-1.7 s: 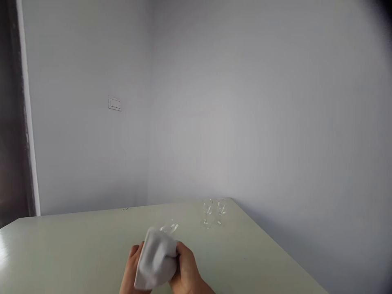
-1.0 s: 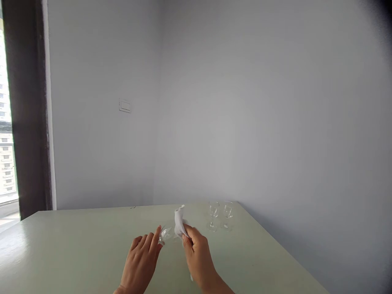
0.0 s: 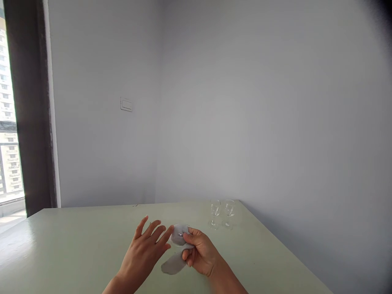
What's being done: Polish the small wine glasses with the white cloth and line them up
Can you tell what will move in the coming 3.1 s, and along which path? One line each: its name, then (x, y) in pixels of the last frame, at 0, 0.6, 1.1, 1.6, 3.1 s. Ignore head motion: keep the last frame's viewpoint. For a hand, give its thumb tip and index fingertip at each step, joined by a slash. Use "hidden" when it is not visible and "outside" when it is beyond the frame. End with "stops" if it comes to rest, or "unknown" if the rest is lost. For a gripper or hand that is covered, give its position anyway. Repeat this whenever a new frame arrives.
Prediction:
white cloth: (178, 247) (175, 249) (174, 251) (174, 253) (179, 230)
small wine glass: (175, 236) (174, 240) (171, 240) stops
left hand: (166, 238)/(173, 227) (164, 247)/(169, 231) (163, 242)/(168, 232) (159, 252)/(164, 241) (170, 241)/(173, 255)
right hand: (181, 235)/(177, 236) (176, 240)/(169, 242) (173, 246)/(170, 241) (172, 256)/(167, 247) (184, 230)/(175, 234)

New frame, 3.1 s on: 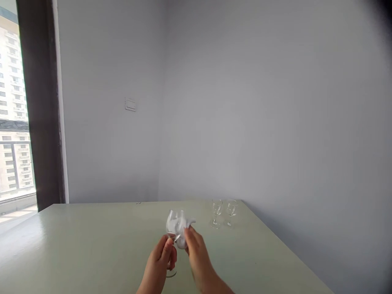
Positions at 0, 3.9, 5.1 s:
white cloth: (181, 228) (178, 256) (171, 262)
small wine glass: (174, 240) (244, 216) (244, 216)
small wine glass: hidden (133, 262) (165, 264)
left hand: (172, 238)/(175, 252) (141, 266)/(132, 242) (168, 276)/(162, 279)
right hand: (185, 228)/(176, 232) (184, 234)/(187, 243) (179, 285)/(175, 276)

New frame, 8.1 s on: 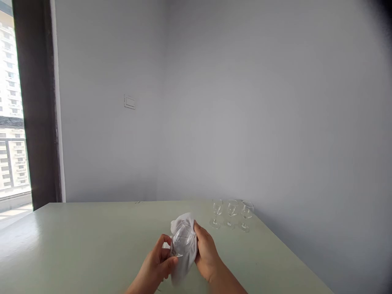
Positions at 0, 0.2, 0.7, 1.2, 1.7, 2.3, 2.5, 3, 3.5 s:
white cloth: (184, 245) (186, 232) (180, 231) (184, 253) (178, 269) (170, 249) (177, 264) (172, 270) (167, 270)
small wine glass: (178, 247) (175, 246) (168, 239) (165, 234) (157, 229) (160, 232) (155, 227) (148, 272) (149, 225)
left hand: (179, 254)/(174, 249) (179, 249)/(177, 243) (157, 233)/(171, 236) (162, 234)/(171, 231) (156, 229)/(164, 233) (171, 245)/(171, 247) (164, 232)/(168, 239) (174, 251)/(167, 249) (164, 233)/(158, 228)
right hand: (194, 219)/(188, 230) (192, 230)/(189, 219) (171, 263)/(163, 242) (189, 234)/(181, 240) (178, 246)/(168, 253) (167, 265)/(157, 265) (174, 256)/(173, 255) (180, 237)/(174, 245) (170, 262)/(169, 248)

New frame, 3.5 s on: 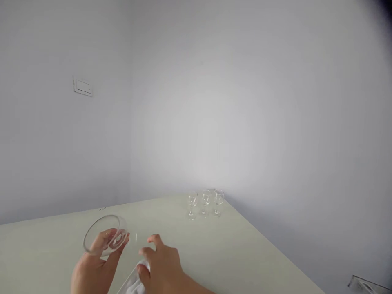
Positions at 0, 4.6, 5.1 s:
white cloth: (135, 282) outside hidden
small wine glass: (110, 237) (180, 210) (180, 210)
right hand: (138, 272)/(137, 256) outside unknown

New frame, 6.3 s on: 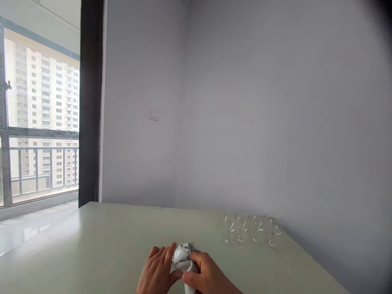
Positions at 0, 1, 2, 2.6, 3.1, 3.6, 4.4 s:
white cloth: (186, 264) (194, 265) (198, 263) (219, 236) (208, 266) (191, 259) (197, 266)
small wine glass: (179, 257) (190, 249) (188, 248) (185, 268) (194, 273) (181, 245) (177, 240)
left hand: (182, 268)/(177, 244) (183, 257)/(185, 239) (184, 256)/(186, 245) (179, 260)/(184, 284) (187, 276)/(187, 281) (185, 254)/(180, 241) (176, 238)/(179, 235)
right hand: (184, 275)/(178, 261) (195, 249)/(192, 248) (197, 259)/(192, 251) (223, 249)/(209, 243) (205, 258)/(200, 262) (192, 260)/(191, 241) (196, 252)/(190, 250)

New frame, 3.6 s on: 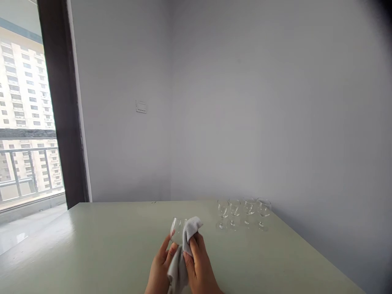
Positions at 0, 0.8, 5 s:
white cloth: (185, 249) (191, 255) (196, 259)
small wine glass: (176, 237) (171, 233) (208, 222)
left hand: (179, 245)/(175, 233) (170, 232)/(173, 227) (188, 277)/(192, 255)
right hand: (187, 250)/(185, 233) (190, 242)/(184, 241) (198, 234)/(196, 239)

